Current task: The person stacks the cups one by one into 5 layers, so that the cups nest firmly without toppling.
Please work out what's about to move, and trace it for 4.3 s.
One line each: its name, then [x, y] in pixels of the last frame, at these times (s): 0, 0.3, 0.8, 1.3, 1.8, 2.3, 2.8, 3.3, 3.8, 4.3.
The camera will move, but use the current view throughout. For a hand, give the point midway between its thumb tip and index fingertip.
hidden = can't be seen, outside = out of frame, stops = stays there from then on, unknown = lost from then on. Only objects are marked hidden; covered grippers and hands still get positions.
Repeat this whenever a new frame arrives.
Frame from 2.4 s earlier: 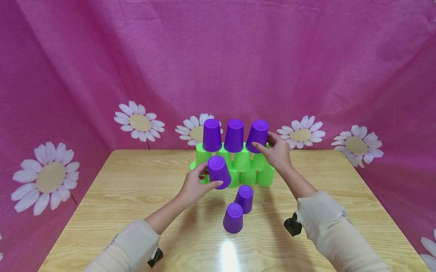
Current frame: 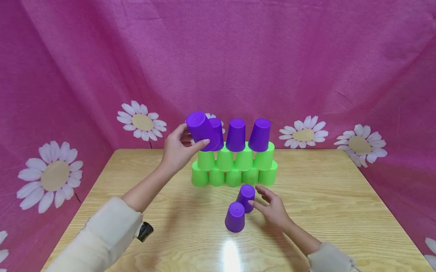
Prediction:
purple plastic cup: [202, 131] [204, 125] [213, 114] [217, 109] [223, 108] stops
purple plastic cup: [246, 198] [246, 198] [246, 198] [246, 198] [248, 199] [254, 202] [256, 196] [260, 187] [267, 173] [272, 161]
left hand: [206, 133] [206, 127] [215, 116] [218, 110] [224, 109] [227, 109] [228, 110] [226, 110] [220, 116] [209, 127]
right hand: [254, 191] [251, 194] [249, 195] [248, 196] [249, 197] [255, 198] [257, 194] [261, 186] [268, 174] [272, 162]

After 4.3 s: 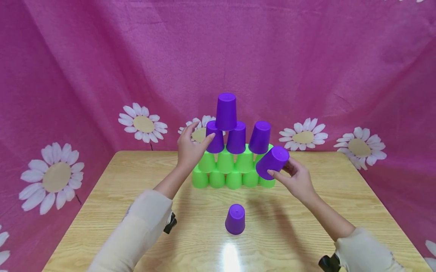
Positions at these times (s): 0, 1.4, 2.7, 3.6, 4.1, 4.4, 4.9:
purple plastic cup: [272, 163] [270, 139] [265, 122] [258, 112] [254, 111] stops
left hand: [209, 129] [217, 184] [236, 212] [239, 216] [238, 216] [238, 216] [234, 208]
right hand: [273, 164] [270, 142] [266, 126] [257, 114] [255, 111] stops

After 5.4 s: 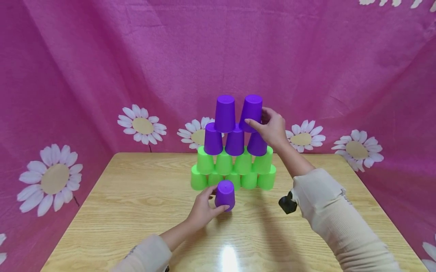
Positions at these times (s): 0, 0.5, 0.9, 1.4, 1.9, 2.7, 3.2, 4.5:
purple plastic cup: [225, 196] [225, 182] [223, 171] [222, 161] [222, 147] [228, 127] [230, 110] [241, 80]
left hand: [228, 193] [227, 180] [225, 171] [225, 162] [223, 148] [229, 132] [232, 114] [242, 84]

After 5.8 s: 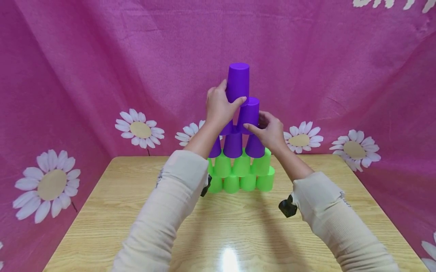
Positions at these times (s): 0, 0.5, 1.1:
left hand: [239, 92] [226, 87] [208, 108]
right hand: [252, 119] [254, 117] [273, 121]

